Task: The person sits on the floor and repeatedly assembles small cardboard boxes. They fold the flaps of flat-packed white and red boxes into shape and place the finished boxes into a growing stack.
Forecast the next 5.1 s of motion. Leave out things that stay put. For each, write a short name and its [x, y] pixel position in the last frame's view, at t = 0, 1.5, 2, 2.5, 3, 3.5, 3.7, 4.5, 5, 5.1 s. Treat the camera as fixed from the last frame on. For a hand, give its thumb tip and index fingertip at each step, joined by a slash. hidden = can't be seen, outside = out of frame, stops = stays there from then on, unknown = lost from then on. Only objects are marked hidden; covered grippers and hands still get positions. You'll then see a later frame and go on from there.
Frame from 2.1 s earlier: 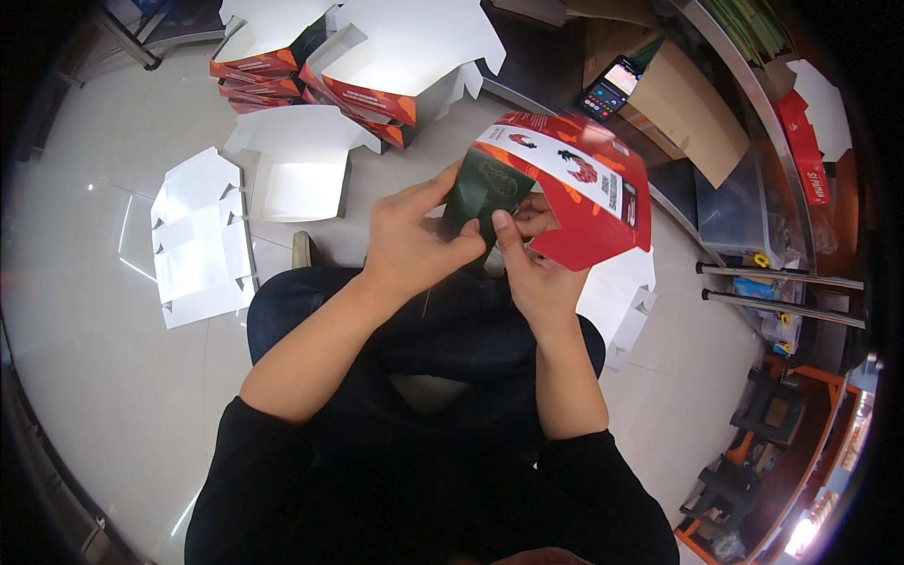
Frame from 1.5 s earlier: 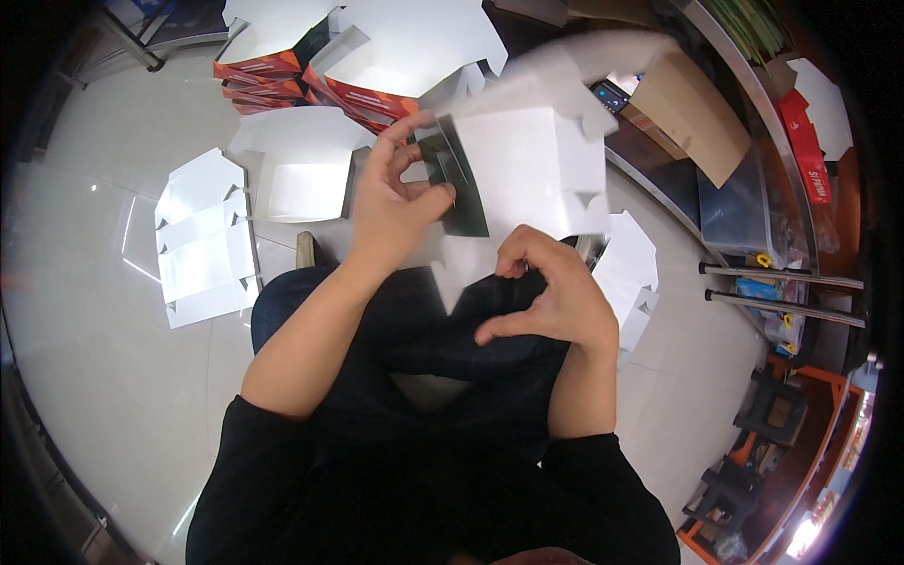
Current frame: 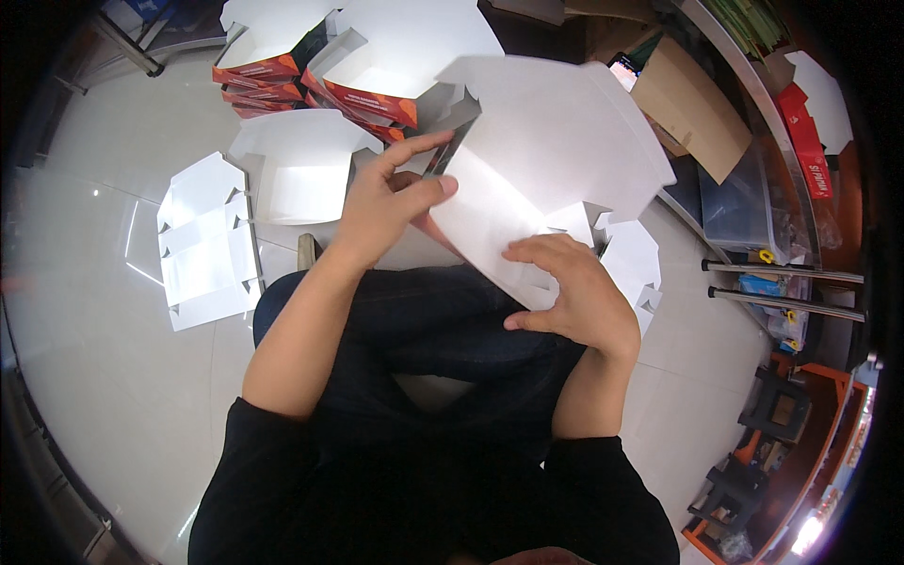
red, green and white cardboard box: [530, 191] [489, 229] [480, 223] [474, 210] [478, 213] [495, 209] [498, 215] [498, 135] [314, 150] [301, 157]
left hand: [450, 190]/[446, 149] [474, 227]/[468, 161] [451, 177]/[441, 151] [447, 163]/[433, 140] [455, 176]/[431, 139] [473, 217]/[470, 164] [480, 236]/[479, 176] [470, 246]/[445, 158] [496, 393]/[521, 384] [491, 364]/[501, 342]
right hand: [513, 306]/[514, 250] [516, 223]/[536, 212] [455, 287]/[472, 277] [455, 293]/[453, 273] [448, 301]/[425, 285] [476, 248]/[503, 206] [476, 246]/[506, 201] [495, 244]/[514, 202] [375, 223]/[372, 204] [359, 216]/[348, 192]

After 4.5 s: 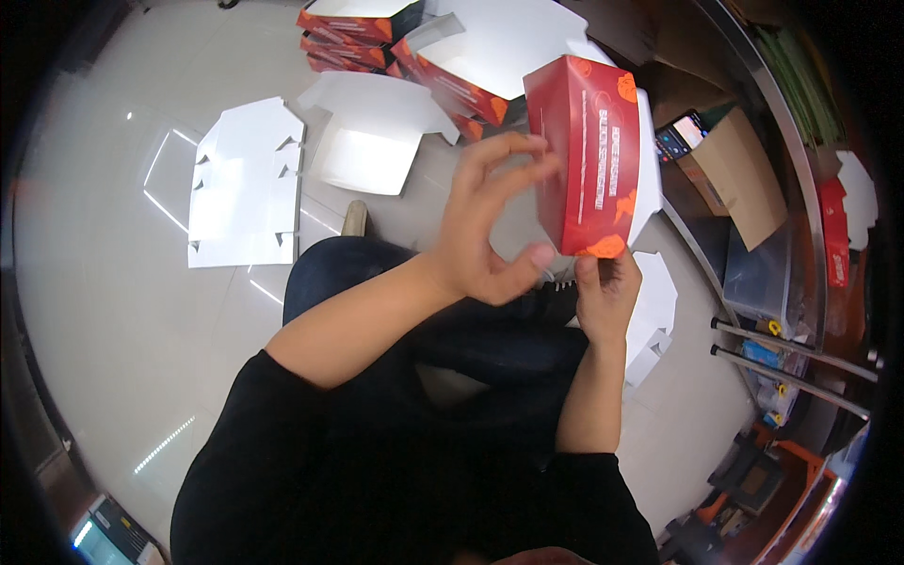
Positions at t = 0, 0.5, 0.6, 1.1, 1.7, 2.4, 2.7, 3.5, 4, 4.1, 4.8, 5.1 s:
red, green and white cardboard box: [590, 158] [394, 119] [373, 123] [356, 125] [339, 120] [323, 108] [337, 137] stops
red, green and white cardboard box: [371, 141] [371, 141] [371, 141] hidden hidden [374, 166] hidden hidden hidden hidden hidden hidden
red, green and white cardboard box: hidden hidden hidden hidden [642, 305] [639, 307] [667, 334] [557, 258] [609, 224] stops
left hand: [560, 253]/[563, 168] [566, 392]/[606, 384] [566, 364]/[604, 344] [583, 311]/[605, 255] [417, 140]/[379, 123] [385, 125]/[363, 124] [489, 162]/[468, 167] [545, 248]/[521, 253] [565, 228]/[561, 183] [570, 233]/[565, 170] [561, 199]/[559, 191] [556, 206]/[554, 202]
right hand: [560, 256]/[582, 222] [438, 207]/[442, 188] [418, 195]/[414, 170] [492, 214]/[507, 166] [600, 320]/[628, 320] [616, 318]/[616, 329] [683, 345]/[675, 351] [607, 211]/[612, 209] [586, 222]/[585, 229] [602, 223]/[597, 227] [569, 234]/[582, 222] [561, 241]/[578, 221]

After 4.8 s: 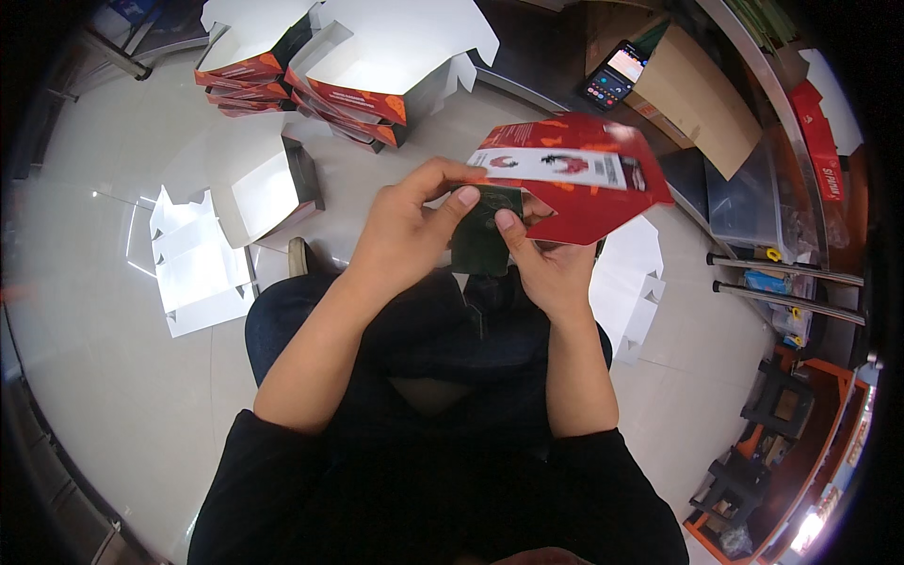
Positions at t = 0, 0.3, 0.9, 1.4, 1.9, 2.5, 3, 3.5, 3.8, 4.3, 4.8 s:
red, green and white cardboard box: [537, 195] [545, 198] [531, 188] [553, 202] [472, 140] [515, 161] [498, 177] [528, 231] [500, 233] [489, 212] [492, 253]
left hand: [473, 190]/[473, 180] [473, 198]/[473, 192] [488, 241]/[479, 151] [478, 227]/[493, 153] [436, 173]/[398, 102] [460, 204]/[457, 122] [493, 265]/[444, 102] [506, 281]/[498, 156] [483, 248]/[475, 176] [473, 223]/[462, 152] [474, 246]/[478, 163]
right hand: [498, 224]/[511, 206] [492, 233]/[507, 205] [540, 202]/[542, 196] [497, 237]/[517, 209] [501, 228]/[514, 220] [497, 219]/[506, 210] [535, 256]/[553, 181] [543, 233]/[542, 202] [544, 204]/[548, 190] [533, 203]/[540, 198] [539, 204]/[537, 195]

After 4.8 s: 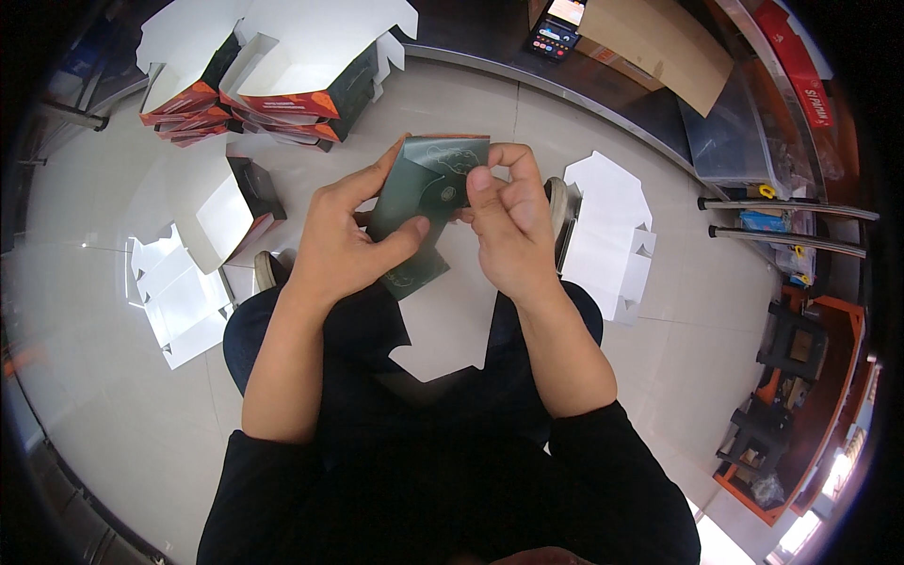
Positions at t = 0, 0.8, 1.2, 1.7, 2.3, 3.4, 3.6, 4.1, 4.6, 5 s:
red, green and white cardboard box: [435, 233] [425, 219] [405, 193] [400, 199] [407, 214] [424, 222] [422, 218] [438, 225] [466, 148] [423, 140]
left hand: [416, 229]/[407, 141] [401, 211]/[380, 124] [326, 151]/[304, 116] [324, 137]/[277, 110] [369, 182]/[336, 103] [395, 198]/[377, 115] [394, 192]/[370, 113] [410, 194]/[404, 132] [264, 145]/[328, 98] [322, 137]/[318, 112]
right hand: [473, 172]/[474, 162] [424, 206]/[468, 145] [388, 287]/[404, 273] [389, 279]/[396, 273] [414, 233]/[433, 236] [425, 221]/[444, 223] [421, 224]/[444, 218] [413, 252]/[431, 184] [467, 256]/[452, 249] [498, 212]/[473, 218]

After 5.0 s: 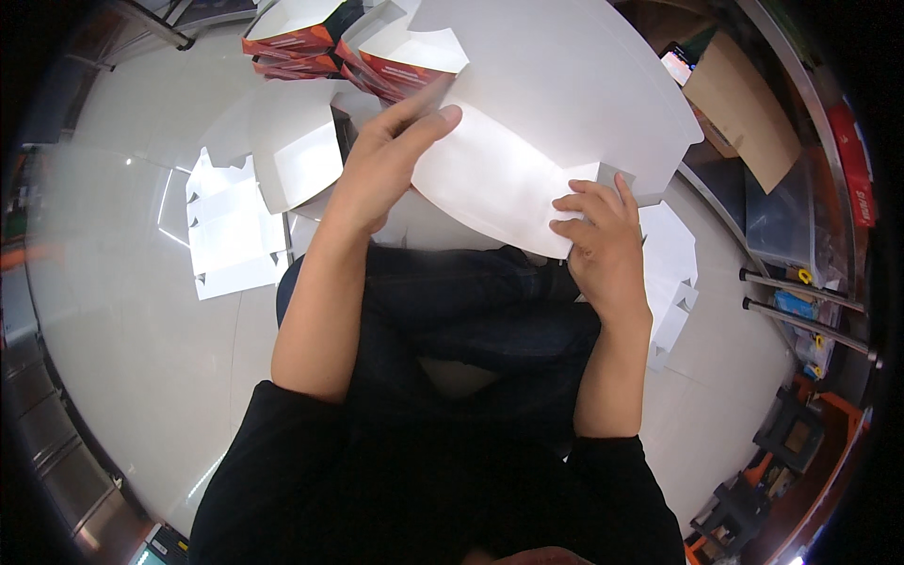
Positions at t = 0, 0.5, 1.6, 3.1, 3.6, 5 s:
red, green and white cardboard box: [530, 148] [556, 115] [308, 125] [301, 136] stops
red, green and white cardboard box: hidden hidden hidden [550, 193] [537, 227] [575, 195]
left hand: [466, 114]/[453, 91] [446, 101]/[437, 59] [261, 161]/[254, 156] [542, 199]/[509, 237] [522, 214]/[493, 232] [513, 175]/[520, 161]
right hand: [585, 233]/[564, 232] [638, 177]/[637, 149] [569, 174]/[579, 154] [543, 254]/[575, 185] [597, 183]/[602, 169] [532, 228]/[553, 204]

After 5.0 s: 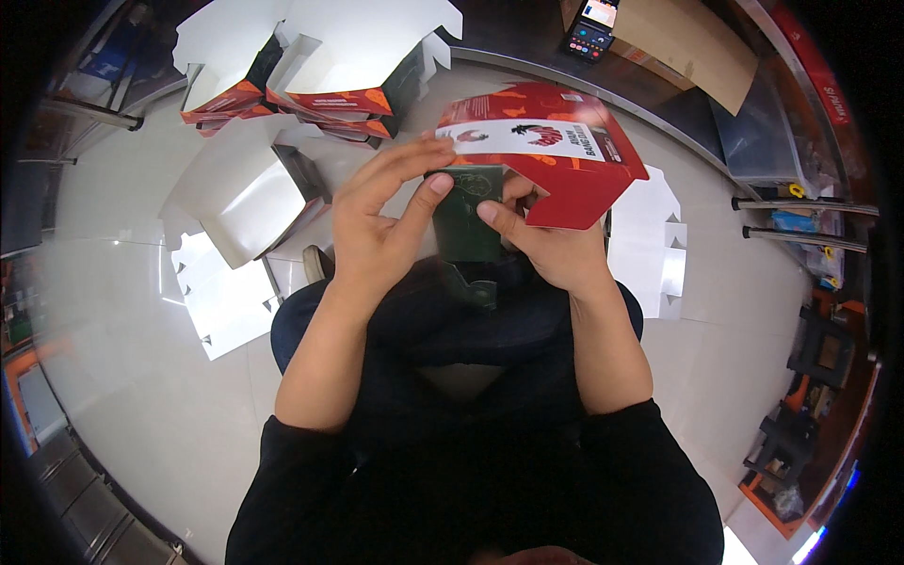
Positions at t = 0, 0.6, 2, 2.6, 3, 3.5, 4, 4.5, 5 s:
red, green and white cardboard box: [516, 177] [513, 198] [423, 134] [458, 147] [426, 148] [460, 151] [431, 160] [488, 217] [481, 220]
left hand: [445, 177]/[448, 161] [449, 190]/[449, 179] [410, 182]/[341, 121] [441, 203]/[397, 109] [413, 178]/[375, 105] [464, 228]/[387, 100] [278, 148]/[325, 110] [472, 238]/[440, 138] [452, 195]/[420, 134]
right hand: [482, 222]/[499, 191] [472, 226]/[481, 201] [470, 212]/[489, 202] [450, 224]/[460, 179] [471, 256]/[478, 145] [475, 239]/[476, 138] [507, 301]/[491, 243] [515, 205]/[479, 193] [510, 185]/[513, 176]

